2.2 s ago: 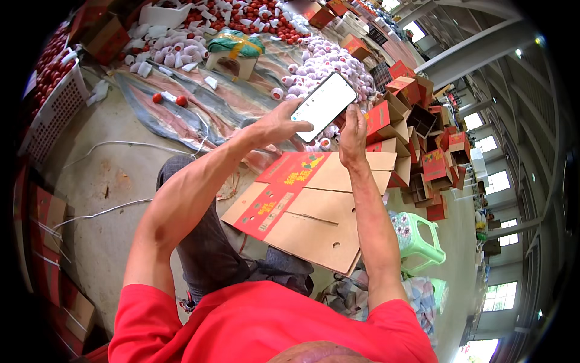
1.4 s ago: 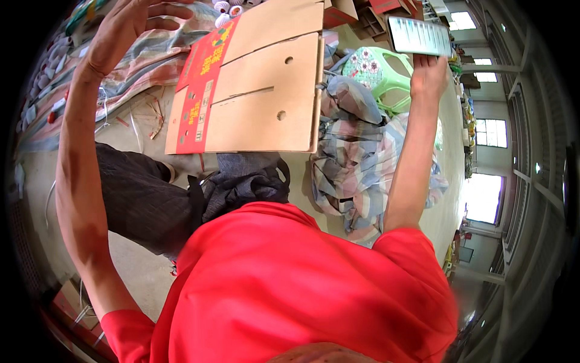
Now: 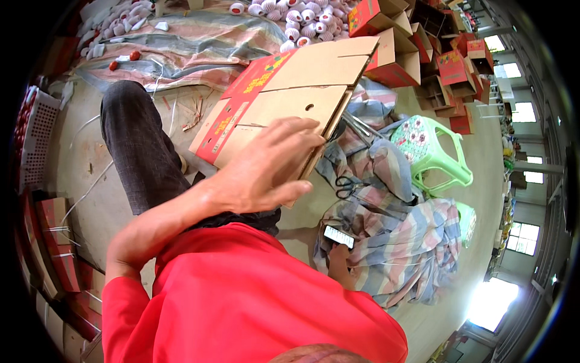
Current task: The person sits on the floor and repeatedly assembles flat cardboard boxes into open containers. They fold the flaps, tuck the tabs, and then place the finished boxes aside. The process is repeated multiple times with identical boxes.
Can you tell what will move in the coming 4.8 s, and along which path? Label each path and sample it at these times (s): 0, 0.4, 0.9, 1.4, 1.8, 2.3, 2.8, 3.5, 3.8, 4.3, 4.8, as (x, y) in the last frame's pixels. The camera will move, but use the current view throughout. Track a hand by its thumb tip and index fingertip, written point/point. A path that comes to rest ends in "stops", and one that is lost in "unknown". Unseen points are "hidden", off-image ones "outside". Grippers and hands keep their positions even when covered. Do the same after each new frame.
red and brown cardboard box: (283, 102) (287, 103) (282, 83) (268, 70) (253, 69) (256, 79) (251, 83) (242, 88) (258, 86) (243, 120) (259, 120)
left hand: (305, 186)/(320, 140) (310, 175)/(315, 137) (209, 128)/(224, 90) (164, 79)/(197, 45) (146, 70)/(177, 37) (202, 72)/(203, 61) (208, 117)/(201, 101) (239, 90)/(226, 82) (275, 85)/(267, 73) (252, 125)/(247, 110) (231, 133)/(232, 116)
right hand: (350, 249)/(352, 250) (359, 190)/(361, 189) (358, 15)/(347, 10) outside outside (321, 1)/outside outside (233, 43)/(240, 41) (242, 88)/(233, 77) (240, 99)/(230, 89) (281, 72)/(280, 60)

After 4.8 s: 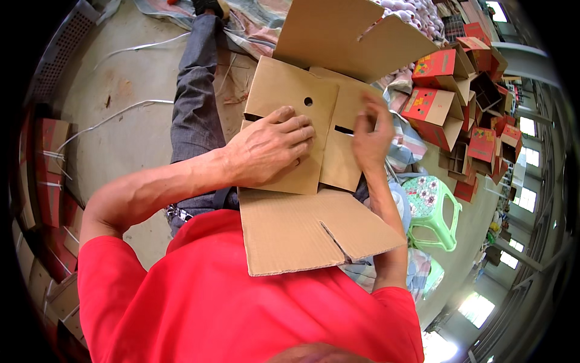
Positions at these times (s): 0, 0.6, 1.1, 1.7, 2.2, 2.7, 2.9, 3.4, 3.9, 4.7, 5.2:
red and brown cardboard box: (308, 136) (309, 134) (308, 130) (304, 125) (311, 125) (290, 128) (291, 132) (288, 122) (283, 116) (304, 131) (302, 133)
left hand: (297, 163)/(303, 145) (289, 160)/(294, 142) (292, 161)/(296, 142) (299, 154)/(297, 145) (301, 158)/(298, 151) (334, 157)/(340, 142) (321, 158)/(334, 133) (281, 149)/(291, 131) (268, 175)/(268, 166) (262, 123)/(280, 102) (268, 123)/(291, 107)
right hand: (359, 114)/(364, 102) (353, 127)/(365, 110) (328, 112)/(326, 86) (325, 109)/(322, 93) (367, 117)/(366, 107) (322, 125)/(333, 107) (302, 126)/(314, 108) (307, 124)/(318, 108) (310, 122)/(322, 107) (318, 139)/(330, 124) (326, 134)/(331, 125)

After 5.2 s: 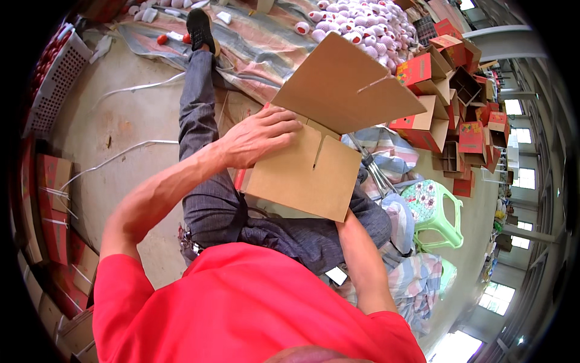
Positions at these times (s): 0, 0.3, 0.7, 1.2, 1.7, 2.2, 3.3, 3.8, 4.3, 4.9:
red and brown cardboard box: (304, 159) (292, 167) (291, 170) (289, 173) (289, 177) (291, 173) (295, 157) (294, 159) (298, 161) (288, 162)
left hand: (274, 154)/(293, 137) (254, 182)/(274, 161) (249, 188)/(274, 165) (248, 191)/(270, 171) (254, 190)/(270, 169) (245, 206)/(264, 181) (279, 154)/(263, 126) (279, 154)/(262, 125) (279, 151)/(265, 124) (271, 163)/(251, 132)
right hand: (324, 156)/(327, 147) (322, 156)/(321, 149) (327, 160)/(335, 152) (320, 198)/(320, 188) (318, 203)/(317, 197) (320, 195)/(321, 190) (324, 192)/(341, 172) (327, 179)/(334, 166) (323, 173)/(328, 165) (315, 175)/(319, 165)

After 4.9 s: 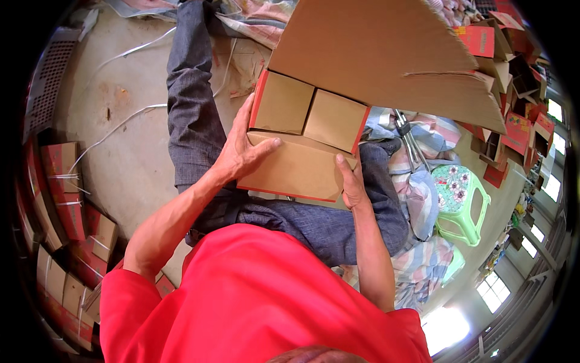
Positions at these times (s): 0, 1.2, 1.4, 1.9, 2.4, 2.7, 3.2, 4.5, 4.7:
red and brown cardboard box: (304, 136) (303, 135) (301, 137) (300, 142) (309, 158) (319, 155) (308, 120) (289, 96) (288, 102)
left hand: (278, 142)/(256, 96) (293, 147)/(298, 123) (289, 147)/(294, 127) (285, 21)/(321, 33) (257, 196)/(256, 139) (287, 200)/(298, 162) (293, 96)/(296, 69) (250, 88)/(250, 51) (245, 95)/(243, 61)
right hand: (336, 155)/(344, 138) (328, 166)/(351, 147) (329, 165)/(344, 152) (325, 163)/(345, 151) (324, 173)/(336, 154) (325, 166)/(333, 150) (319, 156)/(335, 137) (338, 112)/(343, 110) (340, 118)/(350, 113)

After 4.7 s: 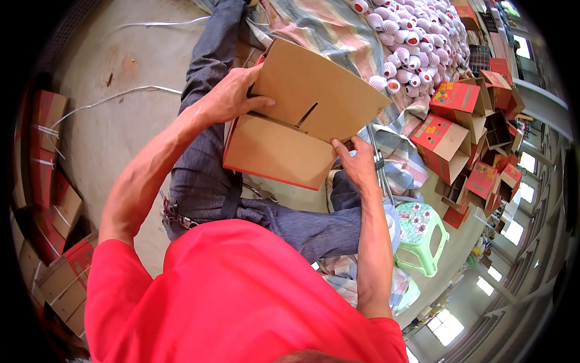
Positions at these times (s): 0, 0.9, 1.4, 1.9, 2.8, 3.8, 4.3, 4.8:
red and brown cardboard box: (299, 118) (287, 116) (291, 143) (287, 161) (282, 140) (304, 135) (303, 136) (283, 130)
left hand: (270, 101)/(277, 72) (253, 79)/(253, 42) (297, 101)/(318, 85) (290, 137)/(298, 125) (271, 167)/(297, 122) (299, 133)/(300, 120) (293, 194)/(300, 189) (266, 132)/(270, 116)
right hand: (336, 141)/(343, 139) (335, 106)/(349, 81) (340, 139)/(358, 116) (330, 167)/(351, 149) (315, 108)/(329, 93) (367, 161)/(363, 153) (377, 161)/(365, 144) (329, 150)/(332, 136)

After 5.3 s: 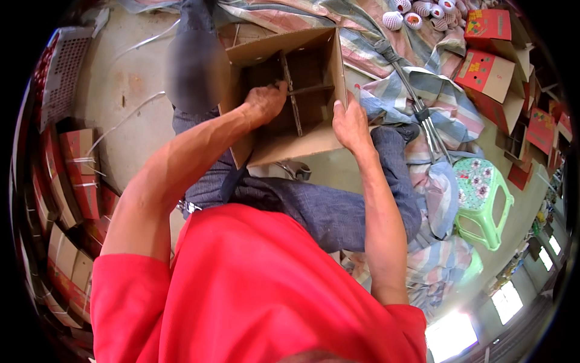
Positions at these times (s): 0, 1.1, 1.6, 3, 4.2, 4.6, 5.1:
red and brown cardboard box: (285, 98) (73, 142) hidden hidden hidden hidden hidden
strapped bundle of flat cardboard boxes: (109, 289) (109, 289) (109, 289) (109, 289) (153, 285) (161, 292) (157, 279)
left hand: (272, 103)/(277, 85) (214, 116)/(208, 103) (224, 119)/(221, 106) (194, 163)/(191, 161) (141, 270)/(144, 273) (145, 277)/(147, 277) (128, 259)/(130, 260)
right hand: (338, 102)/(342, 93) (129, 95)/(153, 93) unknown

